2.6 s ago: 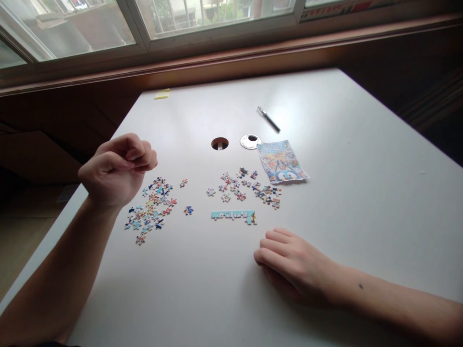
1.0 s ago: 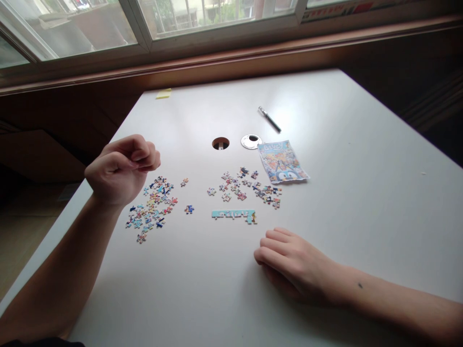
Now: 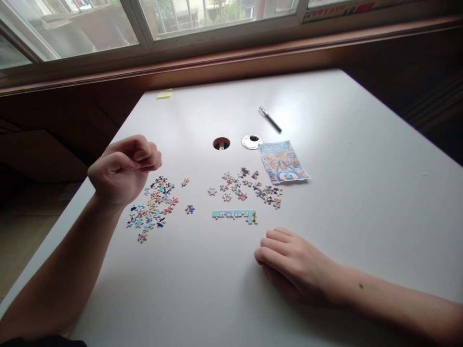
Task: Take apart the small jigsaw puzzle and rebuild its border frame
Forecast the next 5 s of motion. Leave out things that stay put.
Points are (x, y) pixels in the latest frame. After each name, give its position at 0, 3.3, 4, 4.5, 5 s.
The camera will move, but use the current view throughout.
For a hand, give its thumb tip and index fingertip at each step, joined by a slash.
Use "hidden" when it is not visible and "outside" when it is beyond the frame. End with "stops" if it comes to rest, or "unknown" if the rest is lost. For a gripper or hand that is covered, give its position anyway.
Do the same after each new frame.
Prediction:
dark blue puzzle piece: (190, 209) (190, 209) (191, 209) (198, 202) (209, 195)
light blue edge puzzle piece: hidden (201, 218) (221, 240) stops
left hand: (140, 167)/(132, 163) (192, 223)/(194, 226) (185, 211)/(190, 205) (197, 205)/(200, 202) (218, 274)/(210, 271)

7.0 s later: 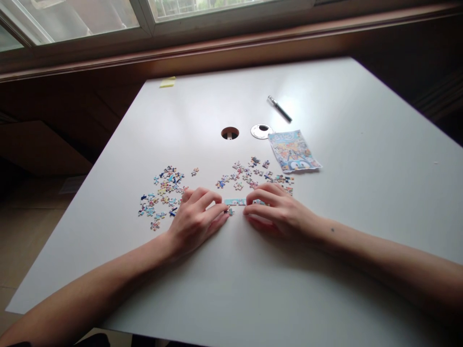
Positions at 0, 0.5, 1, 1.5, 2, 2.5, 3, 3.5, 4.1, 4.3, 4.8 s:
left hand: (226, 213)/(226, 211) (226, 209)/(230, 205) (225, 209)/(227, 210) (216, 210)/(227, 209) (220, 214)/(230, 213) (215, 206)/(226, 193) (229, 192)/(232, 192) (241, 159)/(246, 159) (247, 168)/(246, 167) (235, 154)/(241, 156) (227, 170)/(227, 174)
right hand: (252, 217)/(246, 215) (252, 219)/(233, 209) (251, 218)/(234, 210) (252, 219)/(233, 209) (252, 217)/(236, 209) (253, 218)/(237, 210) (254, 229)/(246, 226) (256, 226)/(238, 217) (257, 226)/(243, 223) (257, 226)/(246, 222) (259, 225)/(248, 223)

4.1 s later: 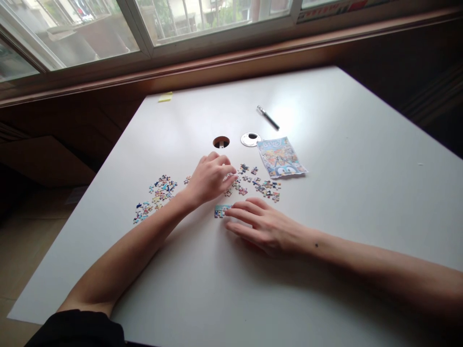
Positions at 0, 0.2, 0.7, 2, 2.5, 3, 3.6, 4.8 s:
left hand: (235, 175)/(235, 174) (223, 163)/(229, 164) (216, 178)/(217, 181) (172, 175)/(166, 173) (174, 177)/(167, 176) (174, 175)/(168, 173) (183, 179)/(171, 176) (184, 178)/(175, 177)
right hand: (243, 231)/(229, 228) (243, 231)/(233, 228) (245, 230)/(234, 228) (247, 231)/(251, 239) (247, 231)/(252, 240) (247, 236)/(252, 244) (246, 256)/(256, 262) (246, 255)/(256, 262)

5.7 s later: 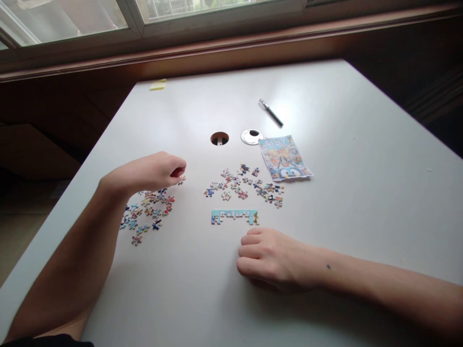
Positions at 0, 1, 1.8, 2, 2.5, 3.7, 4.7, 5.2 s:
pale multicolored edge puzzle piece: (214, 186) (214, 186) (215, 187) (214, 211) (217, 240) (215, 231) stops
left hand: (175, 181)/(170, 179) (180, 183)/(176, 184) (211, 188)/(216, 189) (210, 213)/(219, 213) (210, 241)/(219, 234) (209, 233)/(216, 230) (208, 238)/(219, 234) (207, 239)/(220, 233)
right hand: (245, 269)/(258, 278) (244, 270)/(257, 277) (246, 270)/(258, 277) (247, 267)/(259, 276) (244, 237)/(236, 232) (241, 245)/(219, 228) stops

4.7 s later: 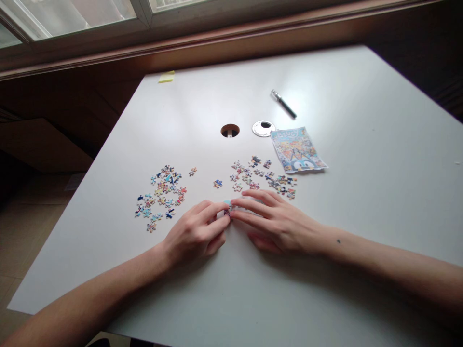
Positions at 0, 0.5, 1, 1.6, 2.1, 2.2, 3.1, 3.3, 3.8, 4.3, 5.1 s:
pink patterned puzzle piece: (254, 186) (254, 186) (254, 186) (254, 186) (254, 186) (254, 186) (254, 186) (252, 187) (249, 191) (241, 214) (240, 224)
left hand: (221, 227)/(232, 222) (220, 228)/(232, 222) (219, 225)/(232, 219) (218, 224)/(231, 221) (219, 225)/(231, 221) (219, 225)/(231, 220) (251, 181)/(242, 181) (248, 181)/(244, 179) (245, 181)/(248, 181) (240, 214)/(243, 206) (218, 222)/(227, 220)
right hand: (252, 233)/(233, 216) (252, 232)/(232, 216) (253, 234)/(232, 216) (253, 231)/(237, 219) (253, 230)/(237, 219) (253, 230)/(237, 219) (270, 197)/(274, 201) (270, 197)/(275, 201) (268, 198)/(271, 200) (256, 210)/(253, 203) (250, 222)/(249, 224)

